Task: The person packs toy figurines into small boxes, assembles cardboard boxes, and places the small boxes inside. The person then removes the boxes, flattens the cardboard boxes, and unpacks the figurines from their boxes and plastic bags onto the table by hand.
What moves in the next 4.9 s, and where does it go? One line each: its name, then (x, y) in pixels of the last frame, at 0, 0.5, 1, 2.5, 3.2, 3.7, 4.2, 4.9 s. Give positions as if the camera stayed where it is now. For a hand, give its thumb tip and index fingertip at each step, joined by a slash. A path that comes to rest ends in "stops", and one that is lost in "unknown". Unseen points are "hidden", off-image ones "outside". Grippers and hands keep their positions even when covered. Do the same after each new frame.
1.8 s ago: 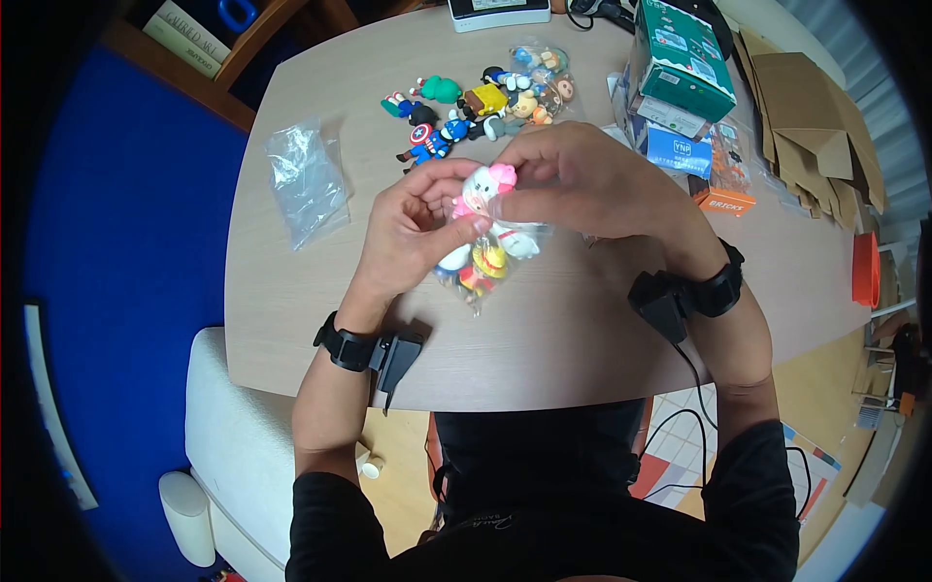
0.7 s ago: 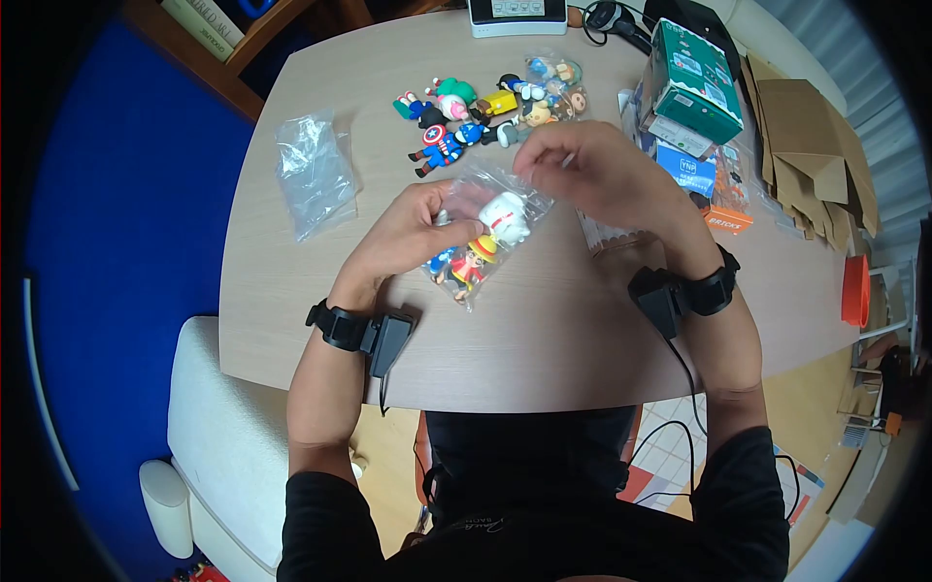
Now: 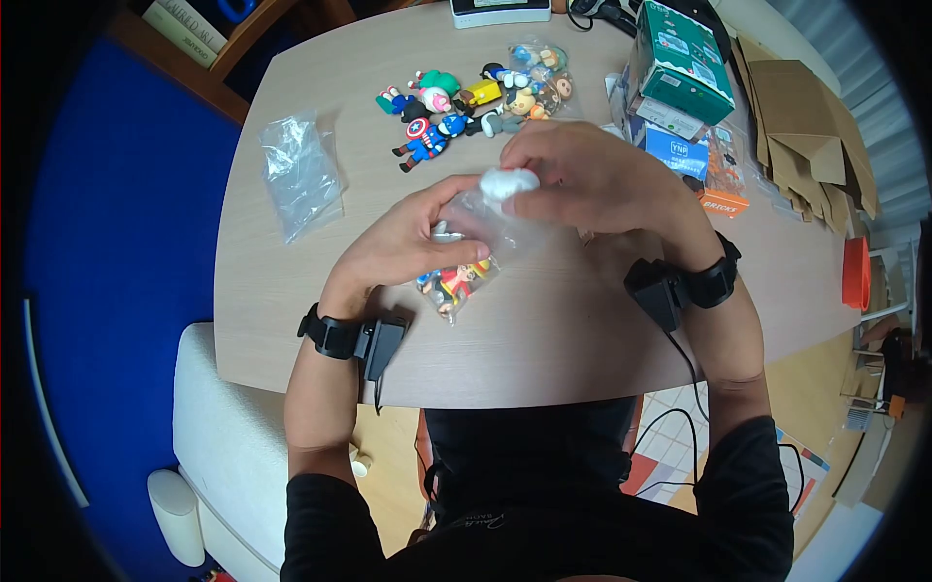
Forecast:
clear plastic zip bag: (475, 250) (474, 242) (465, 237) (480, 231) (484, 228) (488, 226) (475, 178) (486, 179)
white cat figurine with red collar: (508, 186) (489, 100) (476, 107) stops
figurine with yellow straw hat and red shirt: (460, 279) (462, 278) (466, 269) (481, 255) (491, 246) (502, 247) (482, 196) (496, 195)
white rabbit figurine in blue dress: (433, 271) (428, 270) (434, 254) (451, 217) (454, 214) (460, 220) (441, 151) (450, 174)
left hand: (486, 248)/(493, 185) (472, 249)/(484, 187) (477, 223)/(478, 157) (481, 247)/(484, 160) (481, 248)/(482, 154) (480, 260)/(487, 168) (438, 175)/(434, 130) (465, 211)/(455, 131)
right hand: (519, 210)/(518, 180) (529, 120)/(525, 92) (517, 219)/(502, 209) (515, 249)/(515, 220) (516, 247)/(510, 210) (526, 271)/(523, 227) (507, 211)/(510, 173) (521, 215)/(515, 163)

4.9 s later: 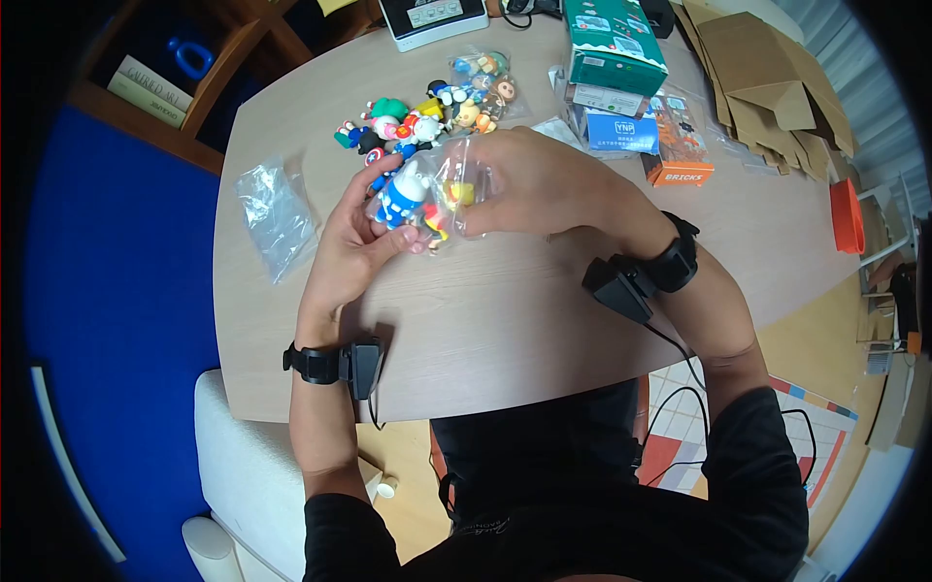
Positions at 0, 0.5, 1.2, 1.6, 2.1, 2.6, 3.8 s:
clear plastic zip bag: (434, 196) (434, 211) (429, 200) (432, 204) (421, 202) (423, 197) (398, 190)
figurine with yellow straw hat and red shirt: (444, 210) (457, 221) (448, 204) (451, 211) (443, 211) (439, 203) (462, 152)
white rabbit figurine in blue dress: (400, 198) (410, 211) (401, 205) (407, 212) (396, 207) (394, 209) (378, 204)
left hand: (419, 230)/(399, 157) (418, 246)/(415, 190) (414, 244)/(416, 231) (415, 243)/(421, 229) (400, 239)/(408, 218) (407, 238)/(414, 216) (386, 243)/(388, 241)
right hand: (467, 225)/(456, 176) (476, 231)/(478, 196) (464, 213)/(458, 186) (470, 223)/(463, 183) (456, 230)/(459, 198) (452, 220)/(454, 182) (453, 186)/(443, 165)

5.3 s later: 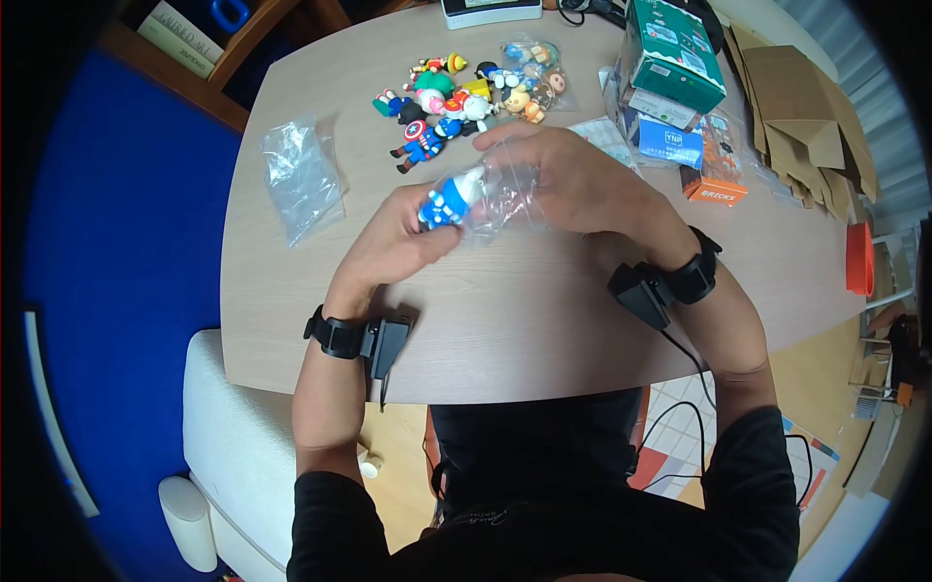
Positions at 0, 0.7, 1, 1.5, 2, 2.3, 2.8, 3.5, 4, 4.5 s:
clear plastic zip bag: (488, 196) (498, 184) (399, 130) (317, 107) (465, 157) (457, 137) (294, 154) (302, 162) (302, 164) (244, 156)
white rabbit figurine in blue dress: (451, 201) (466, 175) (512, 101) (509, 151) stops
left hand: (452, 237)/(462, 225) (457, 215)/(457, 211) (377, 161)/(377, 172) (294, 147)/(300, 143) (440, 189)/(445, 140) (405, 160)/(425, 165) (259, 182)/(249, 181) (318, 190)/(299, 180) (286, 182)/(280, 172) (236, 179)/(245, 169)
right hand: (496, 214)/(484, 176) (516, 178)/(511, 168) (549, 126)/(558, 125) (541, 124)/(540, 107) (503, 178)/(496, 168) (524, 120)/(524, 127) (532, 102)/(519, 72) (535, 115)/(519, 88) (558, 109)/(542, 75) (583, 91)/(561, 57)

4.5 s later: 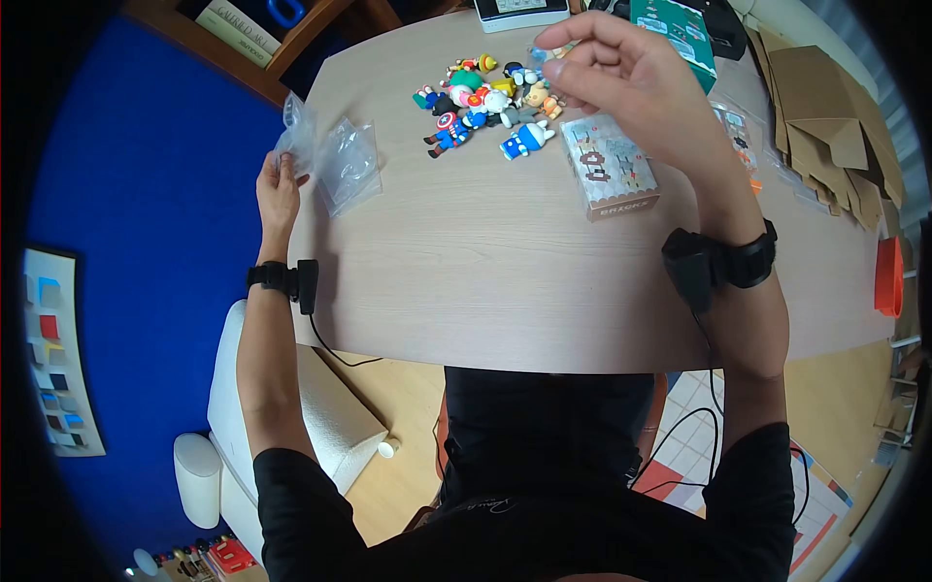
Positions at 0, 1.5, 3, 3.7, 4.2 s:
clear plastic zip bag: (297, 134) (341, 156) stops
clear plastic zip bag: hidden (576, 55) (456, 187) (473, 192) (464, 193)
left hand: (288, 152)/(297, 145) (582, 75)/(548, 40) (474, 222)/(493, 197) stops

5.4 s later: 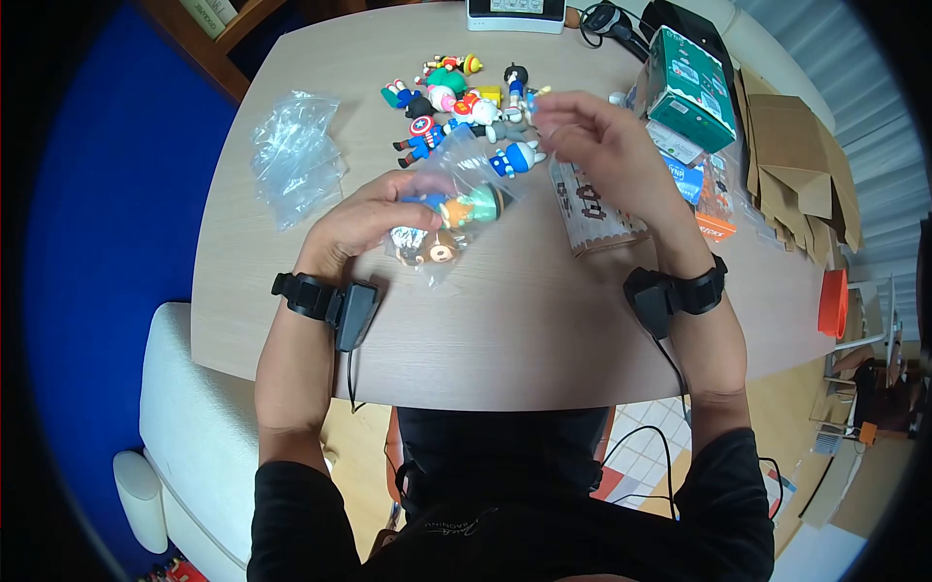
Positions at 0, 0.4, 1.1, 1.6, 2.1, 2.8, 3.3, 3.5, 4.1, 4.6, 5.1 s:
clear plastic zip bag: (451, 207) (461, 219) (460, 233) (484, 199) (494, 215) (509, 231) (437, 147) (452, 155) (470, 194) (474, 191) (479, 213)
small light blue and cream figurine: (536, 102) (582, 129) stops
green and orange figurine: (472, 207) (483, 233) (514, 219) (530, 174) (545, 131) stops
blue figurine with green details: (425, 204) (434, 221) (439, 220) (450, 211) (472, 203) (507, 214) (528, 102) (552, 110) stops
brown monkey figurine: (428, 249) (435, 260) (431, 265) (459, 247) (476, 251) (469, 273) (406, 184) (421, 195) (441, 224) (445, 224) (447, 237)
left hand: (441, 221)/(461, 198) (452, 250)/(472, 219) (461, 248)/(472, 221) (443, 233)/(482, 177) (471, 225)/(492, 160) (467, 254)/(493, 181) (413, 149)/(415, 119) (423, 147)/(419, 114) (438, 171)/(443, 130) (433, 166)/(439, 132) (452, 178)/(461, 141)
right hand: (555, 120)/(547, 97) (523, 215)/(509, 204) (527, 240)/(528, 220) (543, 158)/(530, 139) (518, 223)/(506, 193) (535, 238)/(513, 191) (554, 135)/(546, 113) (529, 166)/(513, 149) (498, 226)/(481, 215) (497, 220)/(479, 212) (475, 249)/(471, 234)

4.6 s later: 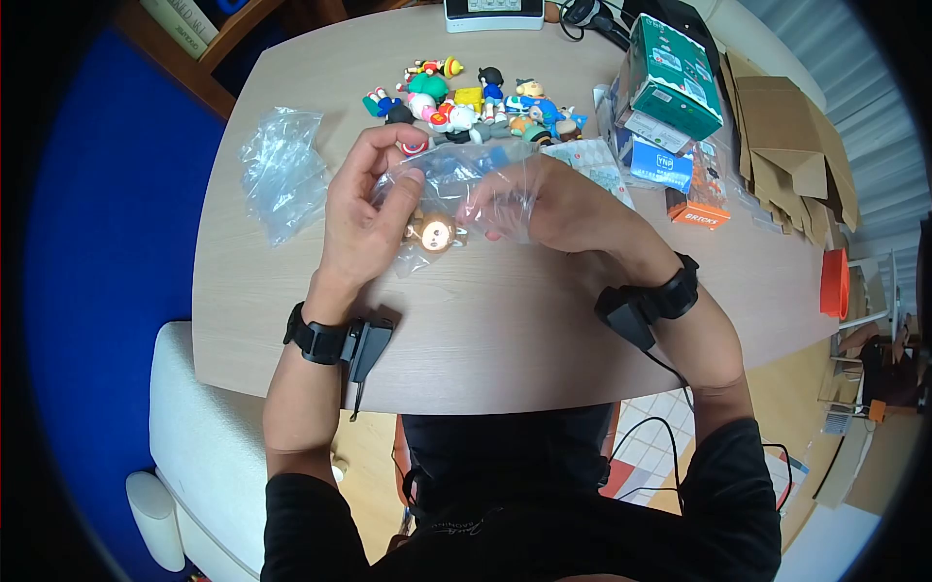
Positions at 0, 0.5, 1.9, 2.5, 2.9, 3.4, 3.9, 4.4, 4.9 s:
clear plastic zip bag: (459, 196) (465, 219) (481, 173) (477, 184) (475, 172) (470, 185) (405, 140) (267, 121) (277, 170)
brown monkey figurine: (433, 231) (435, 245) (465, 171) (457, 183) (470, 162) (466, 183) (500, 146) (484, 144) (484, 144)
left hand: (416, 174)/(420, 139) (436, 186)/(442, 147) (419, 169)/(415, 162) (429, 183)/(401, 188) (422, 179)/(411, 141) (432, 188)/(438, 134) (346, 150)/(362, 107) (231, 157)/(217, 137) (235, 215)/(210, 204)
right hand: (484, 224)/(466, 217) (463, 254)/(459, 239) (472, 192)/(463, 183) (469, 228)/(468, 205) (477, 199)/(486, 196) (478, 231)/(482, 211) (515, 171)/(501, 174) (539, 135)/(539, 75) (603, 166)/(595, 62)

